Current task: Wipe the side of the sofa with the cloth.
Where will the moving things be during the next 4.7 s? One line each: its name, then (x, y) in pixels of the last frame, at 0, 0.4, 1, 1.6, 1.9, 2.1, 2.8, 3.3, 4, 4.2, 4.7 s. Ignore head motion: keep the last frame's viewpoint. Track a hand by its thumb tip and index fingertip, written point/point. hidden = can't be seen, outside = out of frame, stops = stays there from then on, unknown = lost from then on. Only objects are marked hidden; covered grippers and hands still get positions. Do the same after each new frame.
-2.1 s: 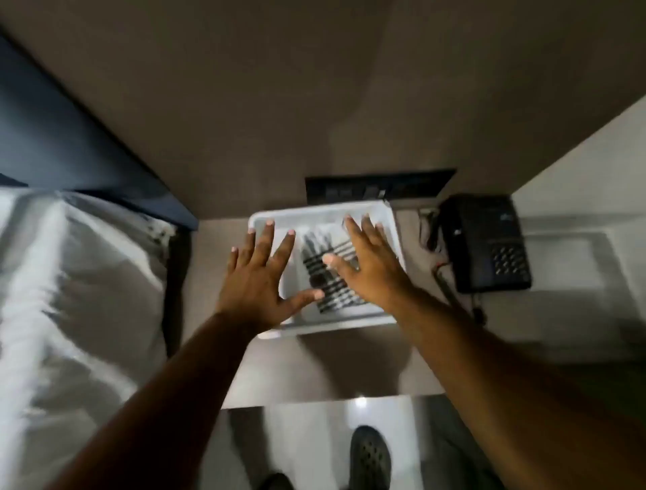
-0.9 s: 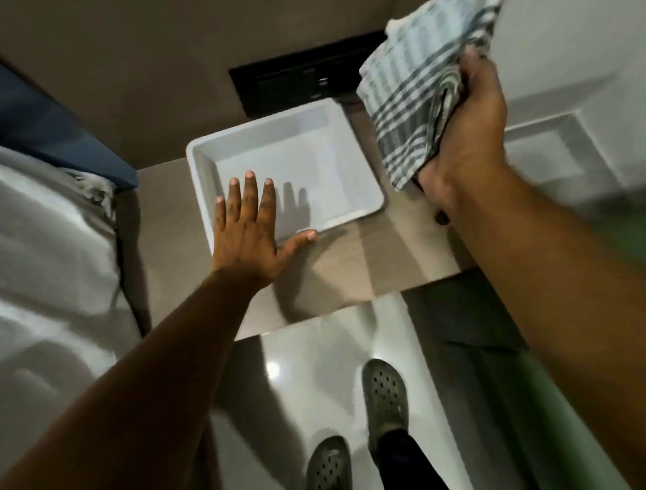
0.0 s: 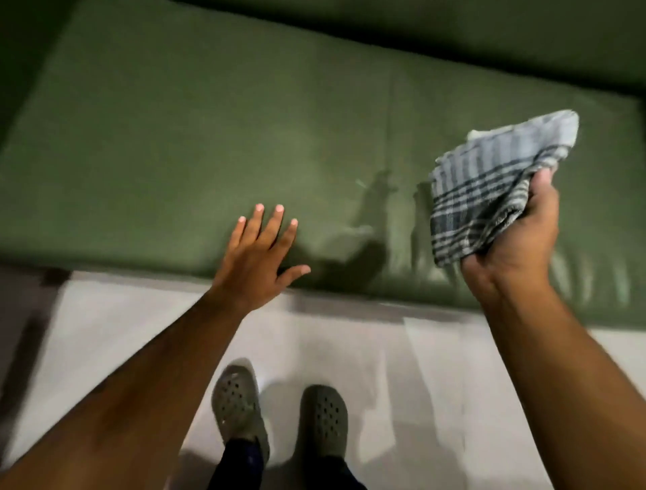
grey and white checked cloth: (493, 184) (613, 347) (617, 404) (567, 338) (569, 331) (520, 330) (562, 334) (571, 335) (579, 332) (523, 335) (465, 326)
left hand: (308, 264)/(289, 223) (423, 295)/(431, 246) (613, 335)/outside (632, 337)/outside (622, 322)/(635, 280) (632, 334)/outside (628, 336)/outside (623, 333)/outside (622, 332)/outside (620, 335)/outside (546, 329)/(587, 293)
right hand: (531, 173)/(487, 152) outside/(635, 330) (633, 413)/(620, 397) (557, 324)/(568, 331) (562, 323)/(563, 327) (523, 327)/(516, 323) (563, 332)/(563, 331) (572, 323)/(578, 323) (582, 325)/(589, 326) (532, 330)/(518, 322) (460, 320)/(461, 323)

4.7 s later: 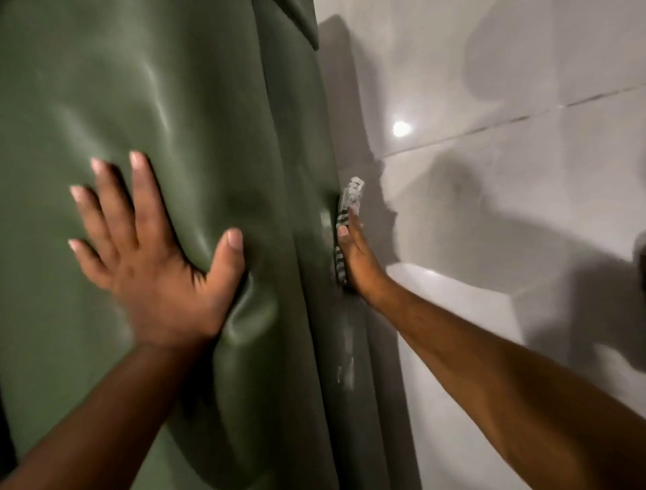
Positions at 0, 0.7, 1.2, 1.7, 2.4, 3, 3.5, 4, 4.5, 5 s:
grey and white checked cloth: (346, 217) (343, 202) (313, 165) (322, 213) (310, 47) (370, 382) (339, 318) (347, 382) (336, 308) (343, 345)
left hand: (236, 222)/(134, 158) (241, 233)/(132, 169) (239, 226)/(132, 164) (243, 222)/(137, 159) (246, 222)/(139, 158) (260, 464)/(162, 394) (255, 450)/(157, 393) (258, 442)/(161, 387) (262, 443)/(163, 388) (264, 452)/(167, 393)
right hand: (341, 228)/(350, 208) (332, 211)/(340, 189) (287, 185)/(290, 148) (301, 250)/(297, 217) (296, 50)/(303, 39) (364, 388)/(366, 364) (322, 348)/(330, 312) (329, 416)/(338, 383) (323, 338)/(329, 303) (326, 371)/(331, 345)

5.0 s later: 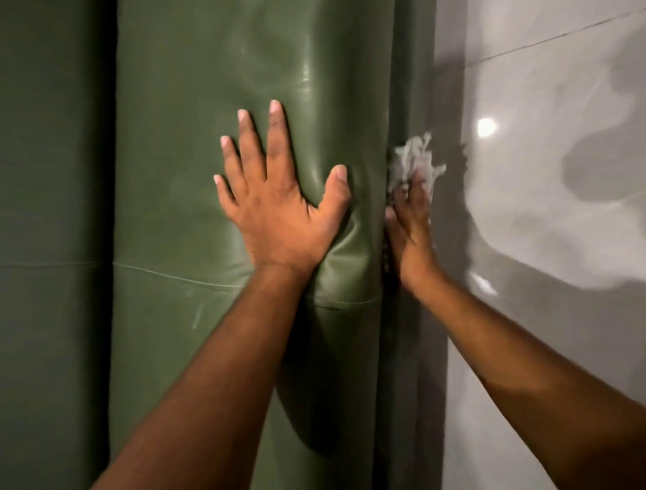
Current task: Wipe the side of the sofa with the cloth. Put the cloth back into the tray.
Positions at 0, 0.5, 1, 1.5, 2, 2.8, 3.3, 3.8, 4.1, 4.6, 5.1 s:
grey and white checked cloth: (412, 182) (414, 257) (410, 253) (409, 182) outside outside outside hidden hidden outside outside
left hand: (342, 165)/(270, 106) (342, 164)/(268, 106) (339, 167)/(267, 109) (354, 141)/(282, 63) outside outside outside unknown
right hand: (387, 211)/(401, 178) (392, 272)/(411, 247) (376, 280)/(395, 252) (384, 213)/(398, 168) outside outside unknown

